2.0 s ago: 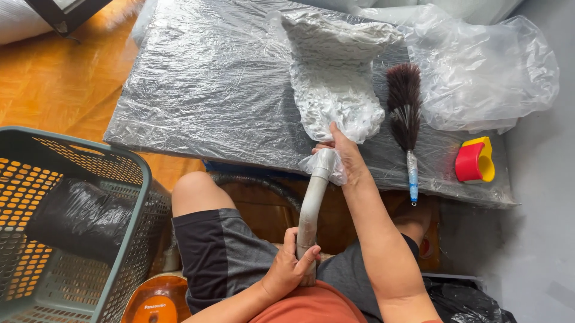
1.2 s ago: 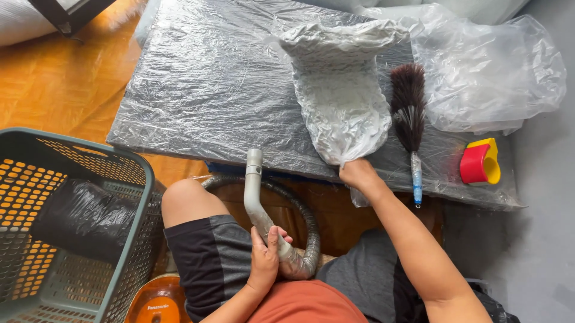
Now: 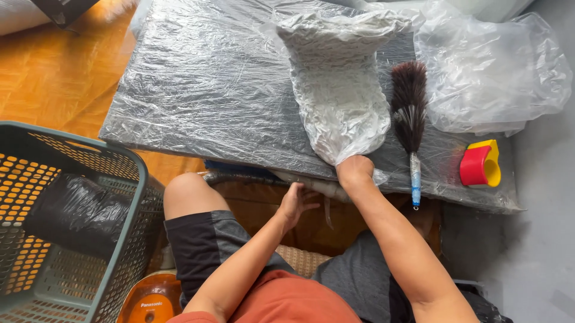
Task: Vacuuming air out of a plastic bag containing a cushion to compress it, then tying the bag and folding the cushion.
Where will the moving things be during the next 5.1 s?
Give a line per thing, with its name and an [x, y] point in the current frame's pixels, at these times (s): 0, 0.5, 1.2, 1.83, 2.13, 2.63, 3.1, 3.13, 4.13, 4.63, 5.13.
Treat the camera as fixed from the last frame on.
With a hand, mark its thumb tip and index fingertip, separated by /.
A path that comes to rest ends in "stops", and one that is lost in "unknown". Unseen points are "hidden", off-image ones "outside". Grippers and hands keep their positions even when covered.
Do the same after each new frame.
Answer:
white cushion in clear plastic bag: [338, 88] [336, 87] [331, 92] [335, 89] [339, 88] [340, 87] [339, 92] [340, 92] [339, 104] [332, 110] [364, 85]
vacuum hose with grey tube: [319, 187] [333, 195] [321, 192] stops
left hand: [303, 182]/[314, 180] [321, 188]/[319, 189] [172, 288]/[163, 298] outside outside [223, 175]/[215, 179] [317, 115]/[306, 132] [320, 114]/[307, 129] [314, 117]/[301, 106] [320, 110]/[302, 116] [384, 175]/[382, 129]
right hand: [348, 163]/[349, 169] [349, 163]/[352, 170] [345, 166]/[353, 165] [348, 171]/[354, 172] [346, 170]/[352, 175] [350, 170]/[351, 177] [358, 178]/[359, 185] [357, 179]/[358, 186] [341, 175]/[356, 180] [334, 195]/[346, 192] [325, 177]/[321, 170]

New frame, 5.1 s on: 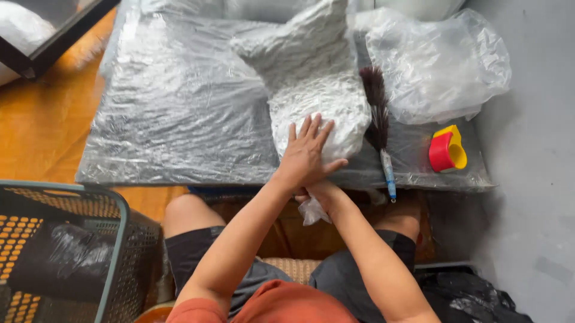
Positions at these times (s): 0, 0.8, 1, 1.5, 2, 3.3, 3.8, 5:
white cushion in clear plastic bag: [314, 85] [315, 98] [314, 98] [313, 101] [313, 96] [327, 80] [326, 98] [314, 95]
left hand: [344, 165]/[335, 123] [320, 156]/[314, 137] [299, 177]/[289, 174] [295, 176]/[278, 170] [305, 189]/[296, 183] [310, 187]/[309, 186] [298, 185]/[300, 185] [296, 192]/[301, 192]
right hand: [296, 177]/[291, 171] [300, 188]/[309, 202] [298, 187]/[307, 201] [299, 195]/[311, 191] [300, 193]/[306, 189] [312, 213]/[316, 193] [420, 235]/[417, 229] outside

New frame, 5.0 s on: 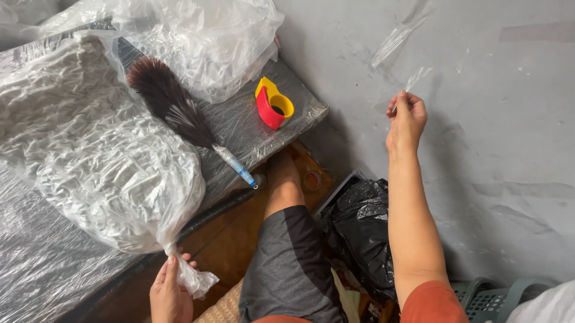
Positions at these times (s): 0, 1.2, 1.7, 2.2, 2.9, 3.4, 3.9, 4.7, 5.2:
white cushion in clear plastic bag: [99, 153] [114, 185] [119, 187] [119, 190] [118, 194] [112, 200] [112, 200] [120, 194] [102, 203]
thin clear plastic tie strip: [411, 85] [220, 243] [225, 242] [230, 241] [238, 236] [235, 244] [223, 257] [200, 269] hidden
left hand: [172, 259]/[180, 250] [172, 265]/[196, 262] [169, 261]/[195, 264] [164, 267]/[197, 267] [166, 261]/[196, 278] [159, 268]/[184, 284] [159, 272]/[188, 276] [188, 265]/[206, 271] [188, 266]/[208, 275]
right hand: [400, 94]/[401, 94] [183, 260]/[197, 259] [190, 257]/[202, 257] [198, 252]/[206, 252] [210, 239]/[224, 250] [221, 260]/[222, 271] [173, 267]/[185, 278] [176, 287]/[171, 278] [143, 303]/[152, 299]

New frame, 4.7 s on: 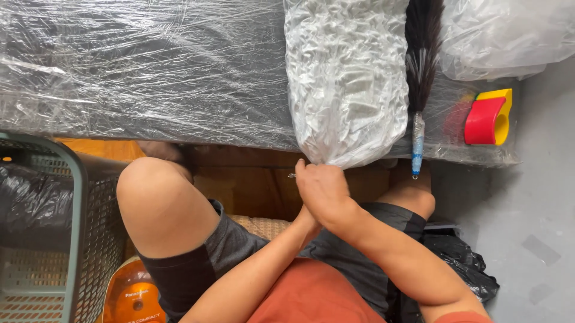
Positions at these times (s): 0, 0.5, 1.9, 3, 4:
white cushion in clear plastic bag: [347, 76] [349, 76] [350, 91] [345, 82] [361, 64]
thin clear plastic tie strip: [293, 175] hidden [341, 188] [324, 184] [340, 173]
left hand: [331, 178]/[341, 196] [337, 180]/[344, 202] [345, 189]/[345, 200] [330, 183]/[339, 187] [327, 182]/[323, 181]
right hand: [304, 182]/[307, 172] [315, 182]/[320, 184] [353, 188]/[344, 194] [329, 180]/[322, 174] [348, 168]/[346, 160]

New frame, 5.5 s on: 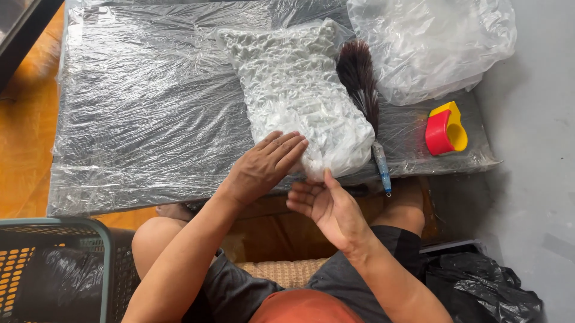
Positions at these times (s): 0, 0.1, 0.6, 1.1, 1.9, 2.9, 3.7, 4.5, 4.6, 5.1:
white cushion in clear plastic bag: [301, 99] [299, 96] [294, 89] [292, 84] [289, 76] [288, 72] [289, 80] [291, 116] [289, 111] [291, 102]
left hand: [293, 159]/[306, 136] [292, 159]/[304, 132] [288, 160]/[296, 121] [294, 168]/[292, 133] [296, 163]/[292, 117] [293, 143]/[280, 113] [291, 148]/[296, 103] [297, 191]/[294, 140] [295, 181]/[291, 132] [290, 129]/[285, 108]
right hand: [329, 176]/[309, 180] [331, 191]/[318, 193] [294, 166]/[288, 140] [292, 160]/[293, 132] [296, 152]/[301, 126] [295, 128]/[296, 95] [305, 146]/[298, 102] [311, 185]/[303, 138] [311, 176]/[301, 133] [308, 131]/[300, 119]

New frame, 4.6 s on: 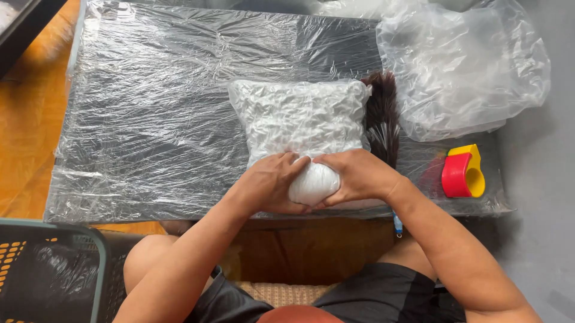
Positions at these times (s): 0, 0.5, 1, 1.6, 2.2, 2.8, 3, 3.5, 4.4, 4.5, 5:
white cushion in clear plastic bag: [305, 139] [308, 130] [302, 130] [304, 131] [310, 114] [306, 113] [305, 114] [308, 106] [304, 110] [301, 110] [312, 123]
left hand: [305, 211]/[305, 161] [307, 161]/[301, 135] [323, 166]/[310, 120] [321, 160]/[302, 124] [331, 102]/[304, 100] [331, 114]/[303, 96] [329, 118]/[311, 96] [329, 86]/[303, 90] [329, 84]/[304, 90] [329, 94]/[306, 89] [328, 177]/[320, 89]
right hand: [322, 209]/[315, 162] [323, 162]/[315, 146] [321, 158]/[311, 142] [312, 150]/[318, 114] [326, 83]/[328, 99] [325, 90]/[324, 100] [323, 93]/[324, 104] [322, 72]/[324, 76] [307, 76]/[318, 84] [309, 74]/[320, 83] [315, 119]/[330, 105]

